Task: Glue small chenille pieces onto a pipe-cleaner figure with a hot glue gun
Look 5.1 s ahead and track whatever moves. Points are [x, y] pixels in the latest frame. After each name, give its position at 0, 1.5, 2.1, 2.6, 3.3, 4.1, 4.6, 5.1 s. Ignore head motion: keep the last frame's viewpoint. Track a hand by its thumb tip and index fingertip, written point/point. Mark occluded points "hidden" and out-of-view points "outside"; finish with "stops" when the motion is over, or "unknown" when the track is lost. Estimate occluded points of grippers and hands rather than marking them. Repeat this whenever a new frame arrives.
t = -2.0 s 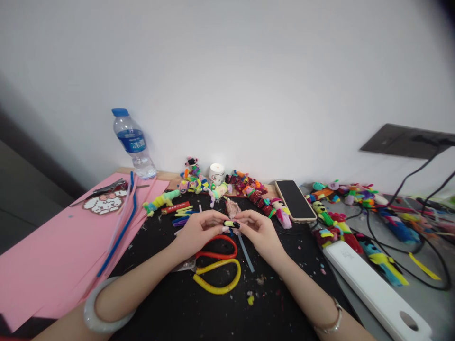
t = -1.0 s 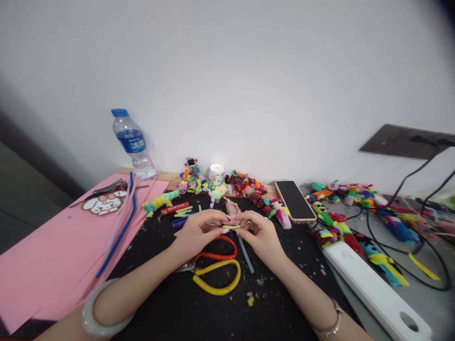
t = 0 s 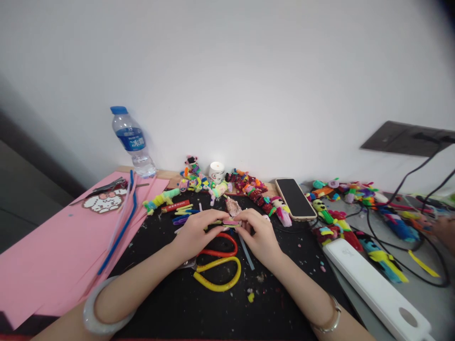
pink hot glue gun: [234, 209] [234, 209] [238, 218] [239, 219] [248, 213] stops
small black and pink pipe-cleaner figure: [232, 223] [231, 221] [220, 206] stops
left hand: [224, 226]/[230, 219] [227, 229]/[230, 216] [217, 213]/[217, 205] [217, 210]/[215, 202] [215, 211]/[215, 205] stops
right hand: [237, 225]/[233, 222] [236, 225]/[233, 222] [252, 225]/[245, 206] [247, 225]/[242, 211] [241, 220]/[243, 215] [240, 222]/[242, 218] [241, 220]/[242, 217] [242, 219]/[242, 213]

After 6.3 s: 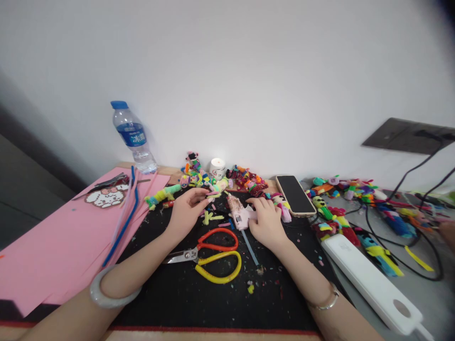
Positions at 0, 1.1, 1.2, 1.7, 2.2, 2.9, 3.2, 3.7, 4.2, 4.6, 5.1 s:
small black and pink pipe-cleaner figure: [213, 194] [211, 194] [210, 194] [216, 198] [222, 204] [225, 210] stops
short light green chenille piece: [207, 218] hidden hidden [225, 208] stops
left hand: [212, 199]/[209, 194] [211, 197]/[207, 191] [211, 197]/[207, 192] [215, 201]/[212, 196] [218, 209]/[219, 203] [220, 213]/[223, 209] [221, 214]/[223, 210] [221, 215]/[223, 208] [223, 211]/[221, 201] [225, 212]/[221, 203] [223, 213]/[223, 205]
right hand: [256, 218]/[248, 203] [209, 221]/[208, 220] [209, 221]/[209, 221] [233, 212]/[225, 210] [235, 210]/[233, 208] [234, 207]/[237, 211] [233, 208]/[238, 213] [237, 210]/[237, 208] [235, 214]/[227, 204] stops

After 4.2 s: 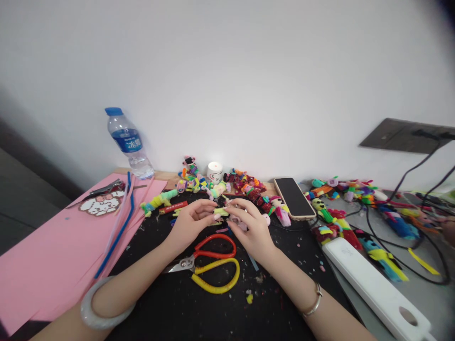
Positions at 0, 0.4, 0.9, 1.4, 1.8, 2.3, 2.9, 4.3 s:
right hand: [232, 220]/[224, 210] [230, 220]/[223, 211] [231, 221]/[225, 211] [232, 219]/[225, 213] [233, 219]/[226, 214] [231, 219]/[227, 216] [239, 211]/[234, 207] [253, 226]/[243, 211]

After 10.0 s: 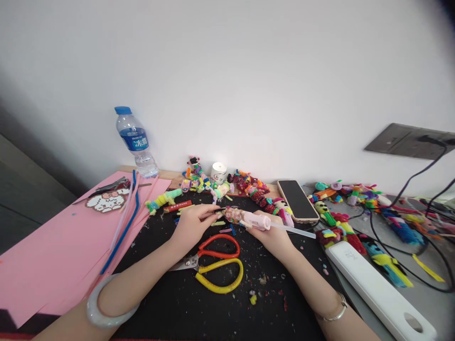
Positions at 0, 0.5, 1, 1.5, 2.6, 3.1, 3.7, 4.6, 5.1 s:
pink hot glue gun: [252, 220] [254, 216] [243, 220] [239, 212] stops
small black and pink pipe-cleaner figure: [220, 212] [219, 209] [215, 203] [216, 202] [218, 205] [228, 219] [232, 226] stops
short light green chenille piece: [218, 224] [218, 224] [218, 224] [218, 224] [233, 220] [235, 221] [234, 226] [231, 220] [231, 223]
left hand: [220, 215]/[221, 209] [218, 211]/[217, 205] [215, 204]/[213, 198] [215, 204]/[213, 199] [217, 208]/[215, 202] [225, 221]/[227, 215] [230, 228]/[232, 222] [229, 225]/[227, 218] [233, 227]/[227, 222]
right hand: [247, 224]/[251, 227] [250, 220]/[253, 224] [262, 226]/[248, 209] [245, 229]/[236, 221] [241, 224]/[235, 228] [244, 223]/[241, 223] [244, 225]/[241, 227] [244, 225]/[238, 216] [239, 229]/[231, 222]

